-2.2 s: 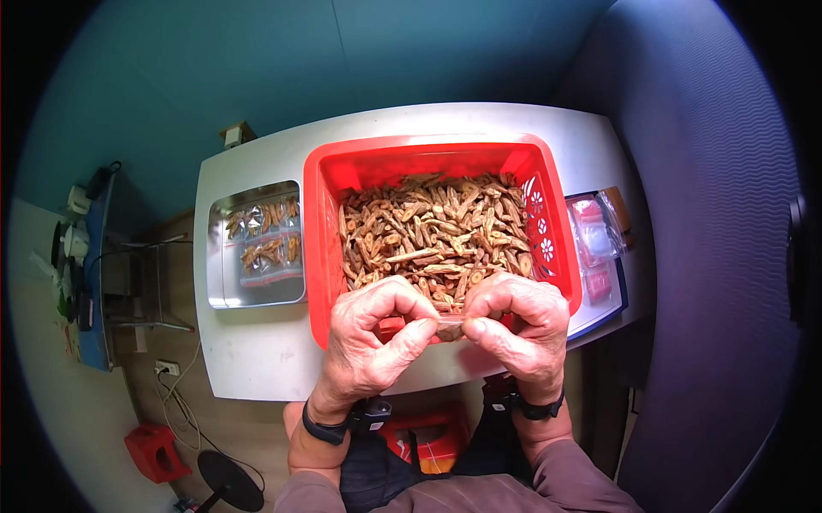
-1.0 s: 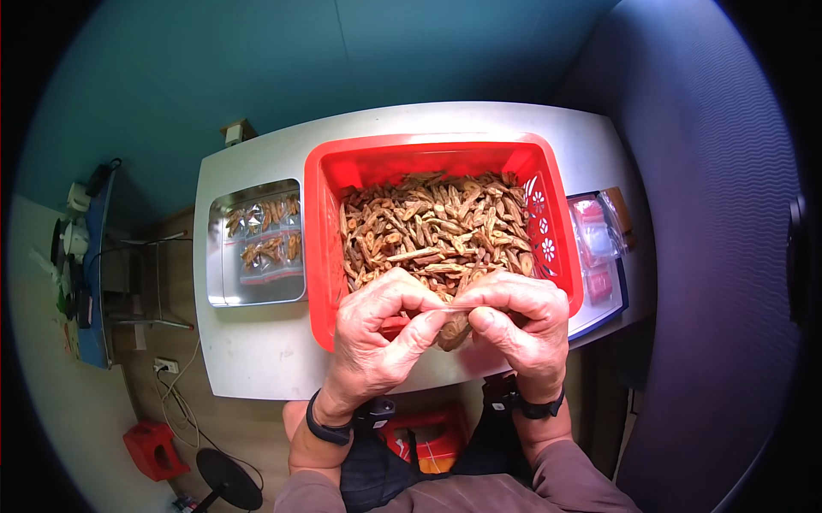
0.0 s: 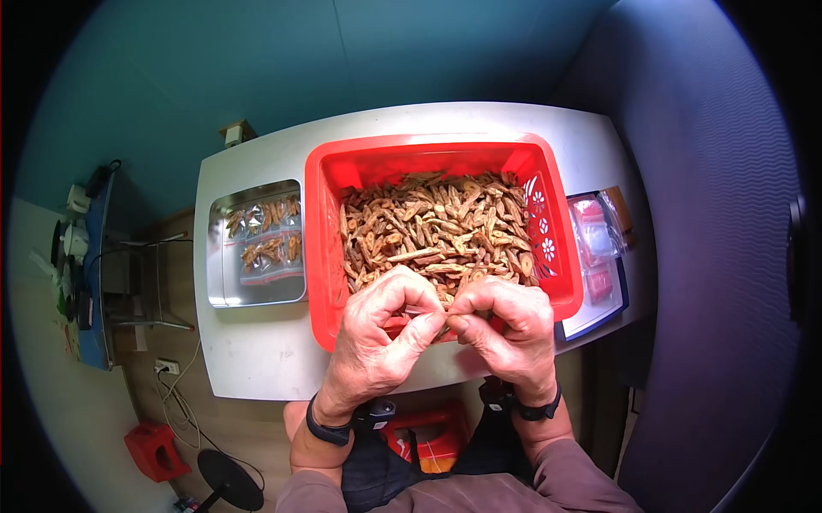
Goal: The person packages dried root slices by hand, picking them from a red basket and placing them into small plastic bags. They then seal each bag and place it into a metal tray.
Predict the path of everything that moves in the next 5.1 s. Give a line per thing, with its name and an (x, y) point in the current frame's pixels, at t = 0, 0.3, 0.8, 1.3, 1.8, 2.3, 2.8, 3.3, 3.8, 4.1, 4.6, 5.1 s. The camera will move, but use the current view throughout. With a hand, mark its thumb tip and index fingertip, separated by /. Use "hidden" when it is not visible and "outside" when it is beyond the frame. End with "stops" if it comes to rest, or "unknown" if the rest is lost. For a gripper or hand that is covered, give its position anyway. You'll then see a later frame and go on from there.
small zip bag filled with root slices: (447, 326) (446, 327) (454, 319) (450, 323) (431, 305) (257, 339) (234, 273) (233, 263) stops
left hand: (440, 317)/(433, 313) (440, 319)/(431, 317) (435, 307)/(435, 302) (435, 307)/(430, 302) (407, 305)/(407, 303) (231, 351)/(224, 322) (217, 281)/(218, 282) (215, 262)/(218, 258) (223, 276)/(230, 257) (225, 288)/(233, 264) (312, 395)/(321, 376) (510, 364)/(541, 349)
right hand: (451, 321)/(455, 310) (452, 320)/(453, 308) (481, 311)/(482, 305) (476, 317)/(479, 311) (474, 315)/(476, 296) (433, 351)/(421, 350) (431, 348)/(424, 350) (433, 349)/(420, 346) (431, 345)/(417, 340) (432, 345)/(416, 342) (429, 347)/(420, 347) (480, 332)/(480, 307)

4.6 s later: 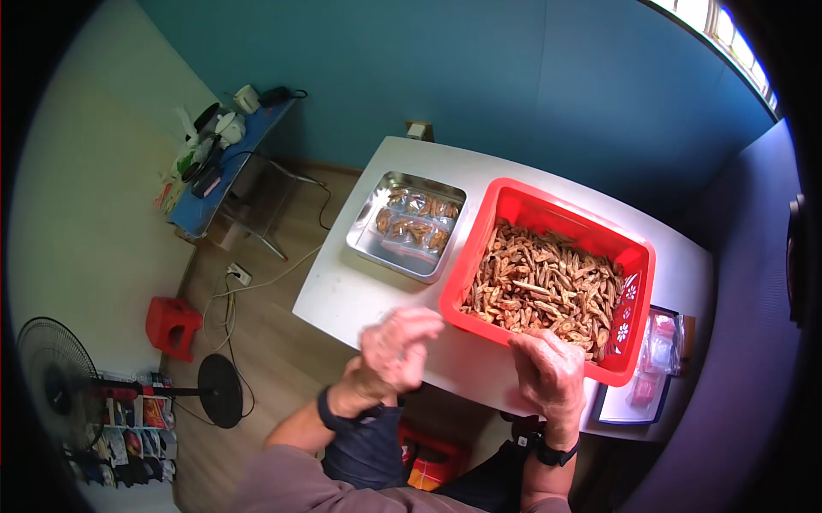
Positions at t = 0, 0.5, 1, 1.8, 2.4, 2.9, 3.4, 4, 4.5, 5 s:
empty small clear zip bag: hidden hidden hidden hidden hidden hidden hidden (650, 327) (660, 325) (538, 352)
large blue foam mat: (745, 336) (745, 336) (745, 336) (745, 336) (765, 387) (751, 390) stops
left hand: (413, 340)/(439, 324) (576, 369)/(604, 355) (485, 256)/(500, 244) (511, 276)/(523, 261) (498, 275)/(511, 254) (509, 275)/(519, 253) (510, 278)/(521, 255) (515, 280)/(528, 257) (551, 333)/(564, 294) (528, 347)/(530, 346)
right hand: (518, 349)/(515, 342) (554, 358)/(563, 341) (556, 347)/(555, 337) (672, 389)/(675, 384) (770, 386)/(774, 379) (722, 352)/(723, 337) (629, 337)/(638, 321) (647, 325)/(648, 326) (668, 330)/(665, 320) (537, 369)/(543, 357)

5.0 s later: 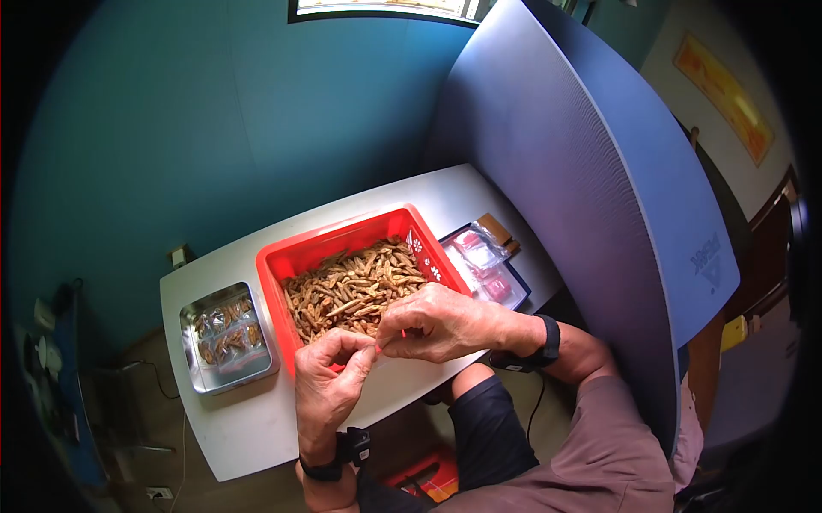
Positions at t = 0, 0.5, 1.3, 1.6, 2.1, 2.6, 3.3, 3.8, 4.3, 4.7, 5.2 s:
empty small clear zip bag: (380, 344) (347, 349) (343, 328) (344, 313) (346, 313) (336, 305) (342, 333) (350, 322) (352, 323) (338, 317) (337, 325)
left hand: (371, 347)/(372, 345) (331, 343)/(327, 348) (317, 320)/(301, 310) (367, 332)/(357, 328) (361, 327)/(350, 330) (352, 324)/(345, 329) (329, 338)/(334, 341) (346, 327)/(343, 311) (354, 335)/(353, 336) (345, 329)/(339, 337) (356, 333)/(342, 345)
right hand: (392, 353)/(386, 343) (363, 356)/(356, 349) (365, 323)/(373, 320) (368, 311)/(366, 305) (376, 328)/(352, 314) (361, 332)/(345, 317) (357, 320)/(341, 285) (361, 323)/(342, 293) (361, 323)/(343, 288) (360, 336)/(350, 308) (352, 350)/(342, 328)

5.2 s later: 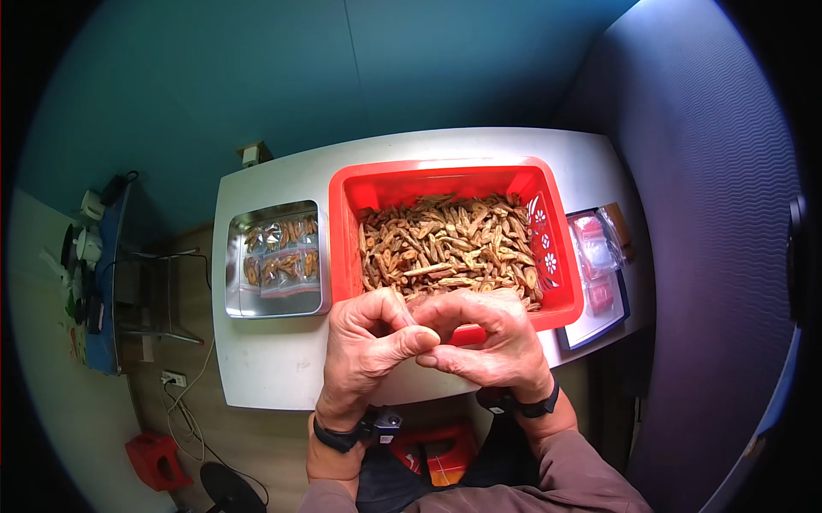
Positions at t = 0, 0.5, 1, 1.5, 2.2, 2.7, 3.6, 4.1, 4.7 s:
empty small clear zip bag: (414, 312) (425, 296) (405, 296) (429, 299) (433, 311) (456, 312) (455, 321) (464, 323) (472, 307)
left hand: (436, 332)/(411, 340) (423, 319)/(422, 321) (416, 317)/(412, 319) (411, 325)/(402, 334) (417, 328)/(405, 340) (447, 344)/(463, 276) (447, 331)/(445, 318) (442, 320)/(452, 322) (471, 339)/(471, 262)
right hand: (422, 353)/(419, 319) (431, 330)/(427, 309) (430, 326)/(432, 320) (445, 315)/(451, 312) (447, 322)/(448, 313) (452, 315)/(471, 321) (469, 311)/(476, 310) (484, 313)/(486, 313) (482, 305)/(481, 280)

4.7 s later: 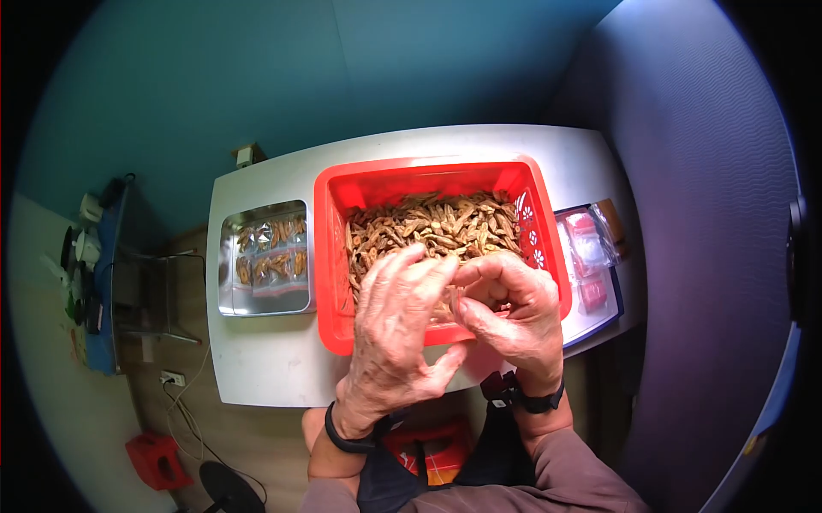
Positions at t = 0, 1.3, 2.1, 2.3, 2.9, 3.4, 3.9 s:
empty small clear zip bag: (450, 304) (425, 330) (409, 324) (417, 325) (410, 349) (393, 352) (370, 328)
left hand: (451, 336)/(446, 258) (458, 355)/(441, 324) (437, 342)/(425, 282) (434, 354)/(421, 281) (428, 380)/(425, 336) (410, 374)/(407, 342) (412, 355)/(386, 319)
right hand: (459, 302)/(458, 277) (438, 360)/(425, 336) (428, 345)/(423, 325) (427, 345)/(430, 332) (431, 375)/(416, 359) (418, 378)/(395, 353) (448, 337)/(426, 308)

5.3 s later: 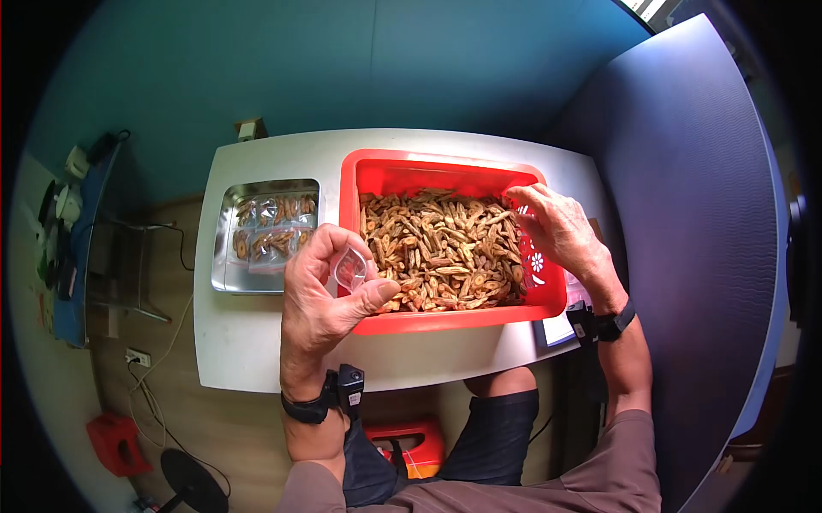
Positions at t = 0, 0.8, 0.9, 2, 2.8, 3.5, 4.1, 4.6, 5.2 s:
empty small clear zip bag: (349, 269) (371, 271) (371, 269) (373, 266) (381, 278) (393, 282) stops
long dried root slice: (516, 215) hidden hidden hidden (499, 209) stops
left hand: (401, 287)/(366, 258) (418, 287)/(381, 264) (417, 288)/(380, 264) (413, 281)/(380, 261) (436, 287)/(397, 269) (446, 288)/(411, 275) (440, 286)/(406, 275) stops
right hand: (523, 217)/(515, 199) (496, 221)/(485, 211) (489, 227)/(474, 216) (496, 200)/(493, 191) (533, 252)/(533, 245) (500, 289)/(491, 278) (490, 282)/(493, 278) (490, 275)/(487, 268) (465, 282)/(450, 268)

